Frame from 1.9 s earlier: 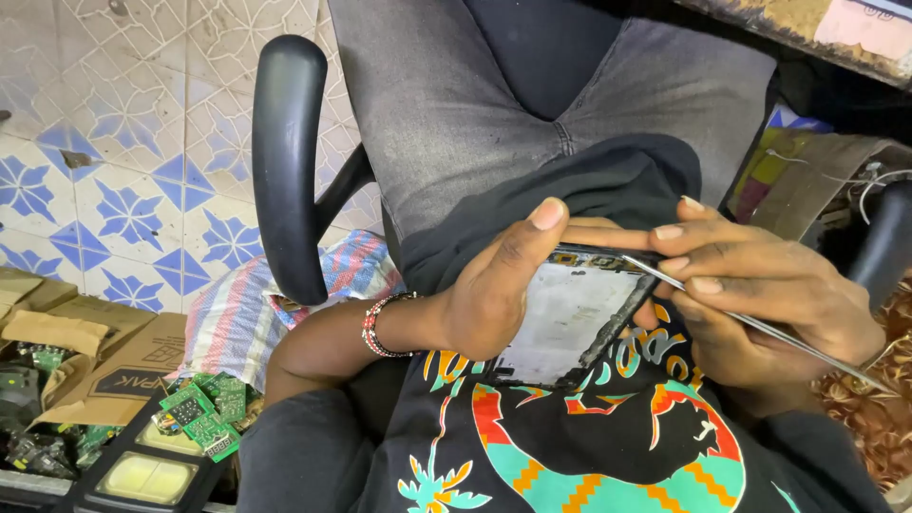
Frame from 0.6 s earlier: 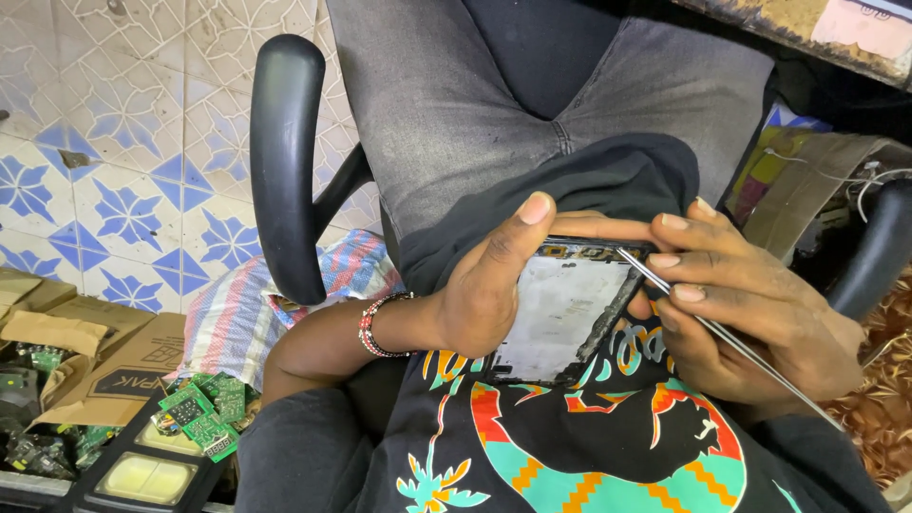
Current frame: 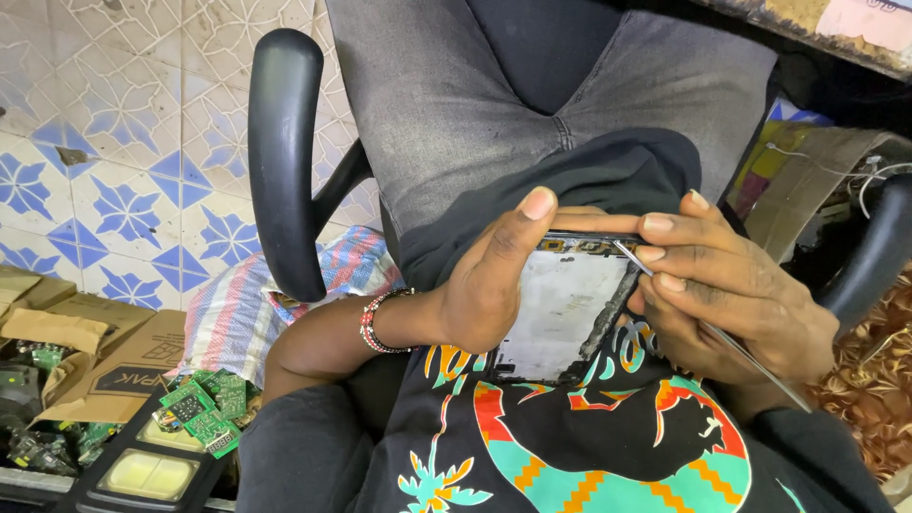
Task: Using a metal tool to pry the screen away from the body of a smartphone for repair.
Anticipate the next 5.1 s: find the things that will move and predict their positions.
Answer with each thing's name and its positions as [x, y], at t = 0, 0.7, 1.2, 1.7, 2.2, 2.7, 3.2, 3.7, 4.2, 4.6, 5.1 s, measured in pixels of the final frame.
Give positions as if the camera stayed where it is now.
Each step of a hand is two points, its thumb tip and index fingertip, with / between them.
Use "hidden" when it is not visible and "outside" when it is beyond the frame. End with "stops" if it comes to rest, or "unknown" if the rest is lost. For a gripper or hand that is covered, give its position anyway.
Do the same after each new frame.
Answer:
black smartphone body with exposed gray interior: [561, 309] [566, 310] [560, 310] [566, 307] [560, 308] [569, 309] [561, 315] [568, 319] [571, 321] [560, 310] [571, 329]
metal tweezers: [714, 328] [724, 332] [726, 322] [749, 321] [728, 325] [797, 310] [698, 305] [667, 316] [723, 291] [814, 322] [809, 318]
left hand: [544, 190]/[651, 237] [548, 190]/[657, 252] [555, 190]/[658, 243] [547, 187]/[647, 242] [545, 192]/[642, 251] [560, 187]/[669, 256] [563, 209]/[664, 220] [567, 200]/[657, 219] [567, 194]/[654, 216] [540, 207]/[654, 182] [550, 219]/[681, 241]
right hand: [644, 299]/[666, 282] [649, 286]/[673, 285] [649, 294]/[661, 281] [650, 295]/[680, 275] [640, 292]/[652, 271] [712, 313]/[713, 263] [626, 236]/[639, 230] [645, 233]/[641, 233] [648, 233]/[652, 227] [754, 263]/[772, 211] [735, 272]/[735, 251]

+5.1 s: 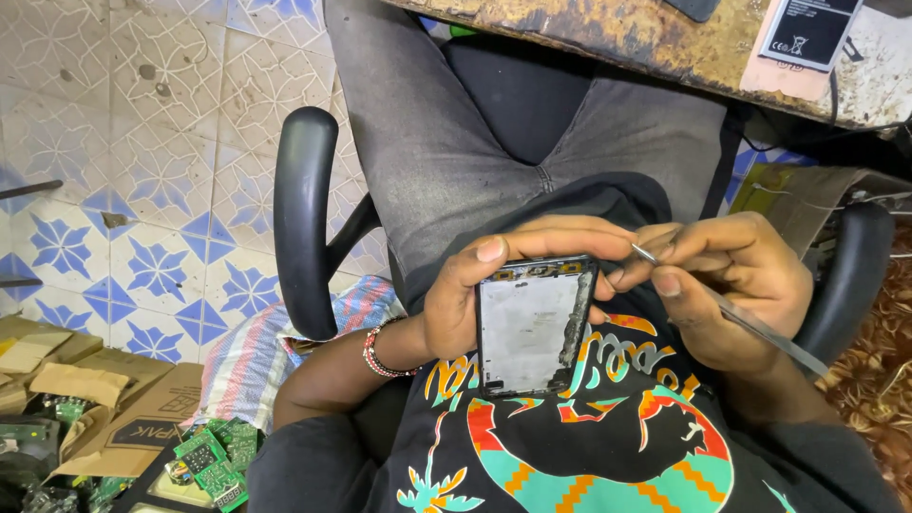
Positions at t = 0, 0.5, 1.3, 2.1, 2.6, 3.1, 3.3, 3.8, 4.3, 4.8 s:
black smartphone body with exposed gray interior: [530, 326] [517, 314] [580, 314] [613, 263] [613, 266] [613, 270] [617, 270] [603, 262] [601, 280] [603, 274]
metal tweezers: [728, 309] [743, 324] [721, 282] [630, 356] [623, 346] [634, 342] [639, 349] [629, 345] [658, 332] [652, 331]
left hand: [504, 234]/[618, 252] [478, 222]/[596, 204] [539, 248]/[621, 267] [548, 303]/[547, 244] [543, 319]/[542, 254] [541, 313]/[543, 257] [543, 311]/[547, 253] [544, 237]/[598, 277] [544, 317]/[540, 261] [545, 314]/[539, 255]
right hand: [666, 275]/[666, 259] [694, 297]/[673, 267] [615, 280]/[620, 267] [585, 317]/[574, 312] [582, 298]/[572, 300] [596, 315]/[576, 301] [600, 319]/[569, 309] [578, 291]/[558, 311] [593, 276]/[604, 288] [584, 275]/[576, 300]

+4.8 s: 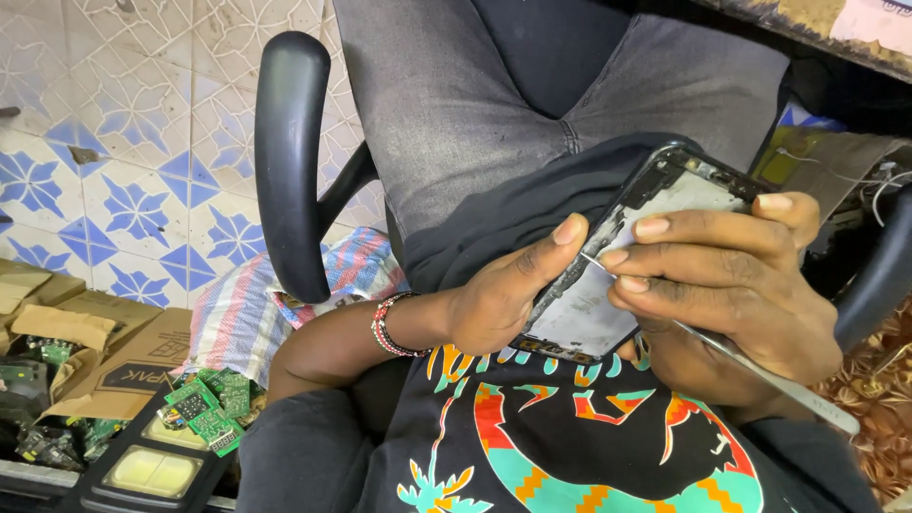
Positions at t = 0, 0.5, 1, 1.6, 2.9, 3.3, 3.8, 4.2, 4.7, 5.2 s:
black smartphone body with exposed gray interior: [637, 255] [632, 248] [637, 238] [637, 237] [642, 246] [640, 245] [634, 243] [607, 216] [568, 230] [555, 196]
metal tweezers: [718, 345] [707, 333] [692, 342] [696, 344] [705, 346] [702, 357] [686, 349] [754, 362] [749, 340] [755, 365]
left hand: [564, 295]/[565, 230] [566, 219]/[636, 238] [564, 260]/[584, 203] [569, 216]/[642, 248] [560, 290]/[570, 225] [553, 283]/[569, 227] [564, 283]/[585, 227] [518, 209]/[545, 249] [456, 272]/[466, 217] [444, 204]/[599, 246]
right hand: [634, 268]/[621, 298] [602, 282]/[607, 297] [593, 280]/[588, 294] [594, 265]/[598, 296] [624, 264]/[618, 285] [605, 274]/[603, 287] [617, 247]/[619, 269] [676, 288]/[690, 291] [656, 261]/[712, 272] [696, 280]/[737, 312]

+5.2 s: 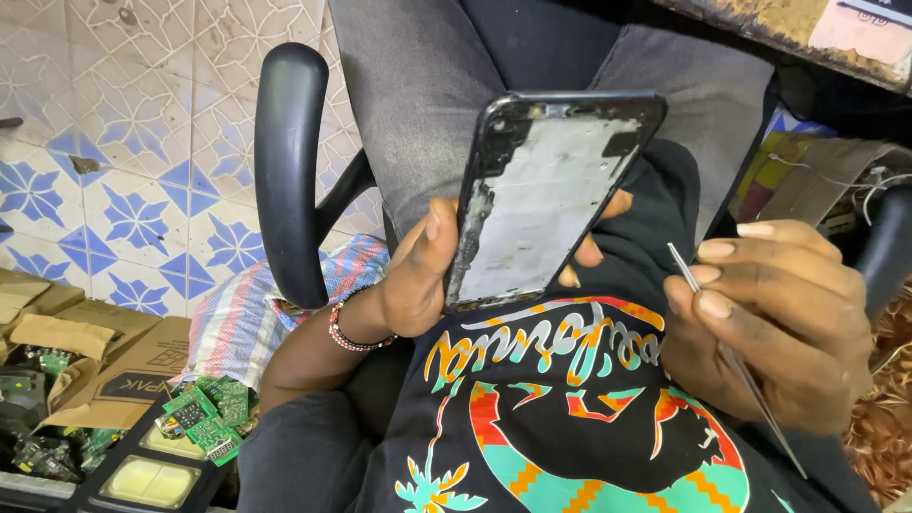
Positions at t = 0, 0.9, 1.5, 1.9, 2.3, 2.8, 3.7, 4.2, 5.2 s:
black smartphone body with exposed gray interior: [544, 200] [617, 206] [617, 208] [609, 204] [595, 180] [593, 183] [594, 204] [584, 192] [588, 228]
metal tweezers: [738, 361] [636, 337] [649, 326] [677, 337] [610, 301] [589, 289] [786, 302] [594, 294] [828, 260]
left hand: [439, 208]/[589, 248] [543, 258]/[536, 197] [538, 257]/[542, 198] [534, 249]/[535, 192] [529, 203]/[611, 157] [534, 210]/[609, 150] [509, 247]/[503, 194] [527, 206]/[602, 148] [511, 195]/[639, 213]
right hand: [682, 280]/[721, 310] [563, 270]/[576, 276] [571, 280]/[556, 296] [586, 292]/[579, 291] [534, 265]/[548, 251] [542, 274]/[569, 259] [726, 232]/[759, 206] [539, 244]/[555, 246] [804, 217]/[778, 163]

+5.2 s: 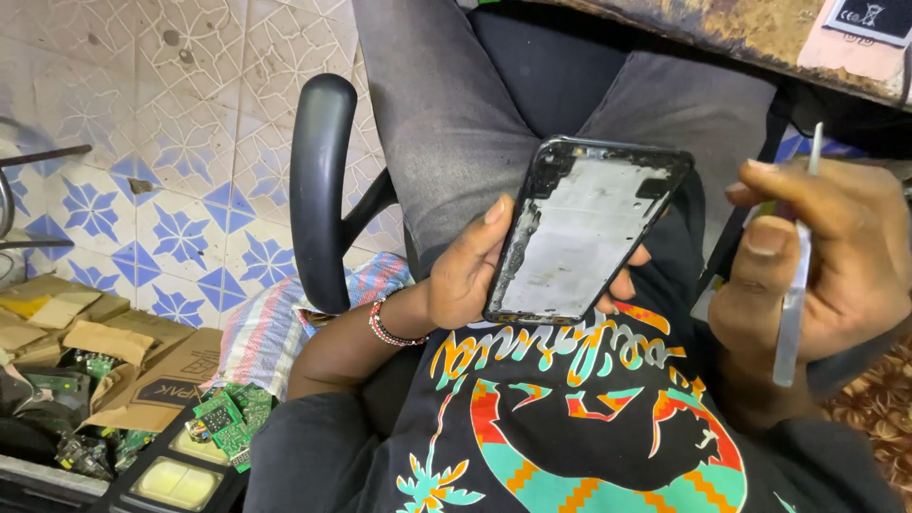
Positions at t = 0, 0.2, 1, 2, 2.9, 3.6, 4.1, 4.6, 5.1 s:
black smartphone body with exposed gray interior: [581, 231] [583, 237] [574, 251] [592, 265] [570, 284] [572, 285] [580, 287] [580, 293] [587, 296]
metal tweezers: [799, 256] [778, 295] [605, 330] [616, 338] [638, 329] [639, 335] [627, 348] [627, 364] [675, 369]
left hand: [507, 199]/[633, 219] [511, 212]/[626, 235] [530, 188]/[592, 183] [556, 267]/[551, 208] [553, 269]/[549, 207] [553, 272]/[550, 209] [550, 272]/[551, 218] [549, 290]/[553, 233] [554, 224]/[552, 259]
right hand: [771, 215]/[754, 169] [760, 251]/[795, 229] [550, 268]/[547, 282] [563, 276]/[578, 290] [563, 263]/[571, 281] [557, 311]/[568, 284] [564, 280]/[568, 287] [569, 289]/[576, 302] [609, 310]/[630, 321]

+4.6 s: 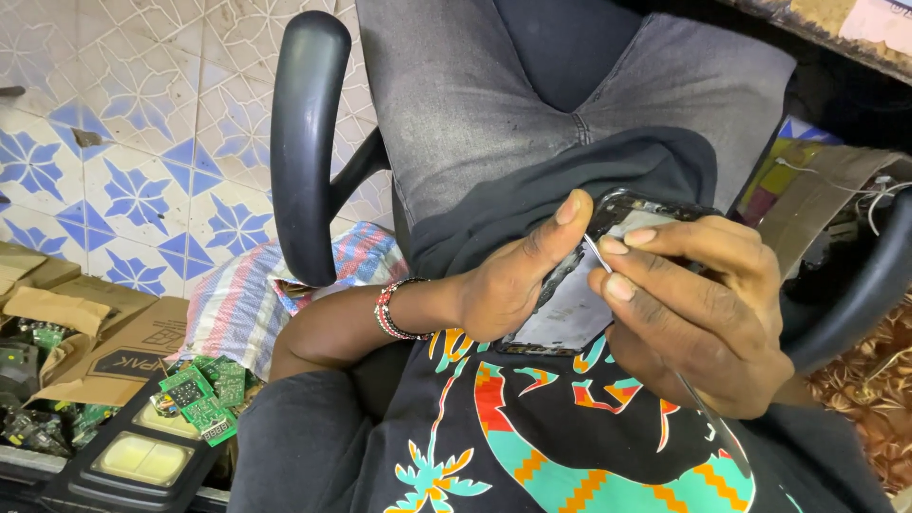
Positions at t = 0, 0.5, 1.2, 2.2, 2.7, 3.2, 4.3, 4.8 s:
black smartphone body with exposed gray interior: [600, 275] [606, 278] [640, 240] [609, 281] [604, 283] [611, 284] [597, 293] [591, 306]
metal tweezers: [670, 359] [727, 366] [685, 315] [857, 361] [859, 292] [777, 355] [747, 346] [790, 355]
left hand: [562, 270]/[575, 208] [575, 199]/[568, 237] [601, 242]/[663, 198] [560, 192]/[556, 228] [563, 187]/[548, 232] [560, 224]/[552, 254] [562, 267]/[595, 217] [549, 290]/[571, 234]
right hand: [603, 273]/[613, 287] [649, 297]/[676, 311] [610, 262]/[630, 259] [851, 278]/[826, 295] [863, 234]/[776, 196] [700, 291]/[723, 280] [664, 279]/[688, 282] [665, 287]/[714, 290]

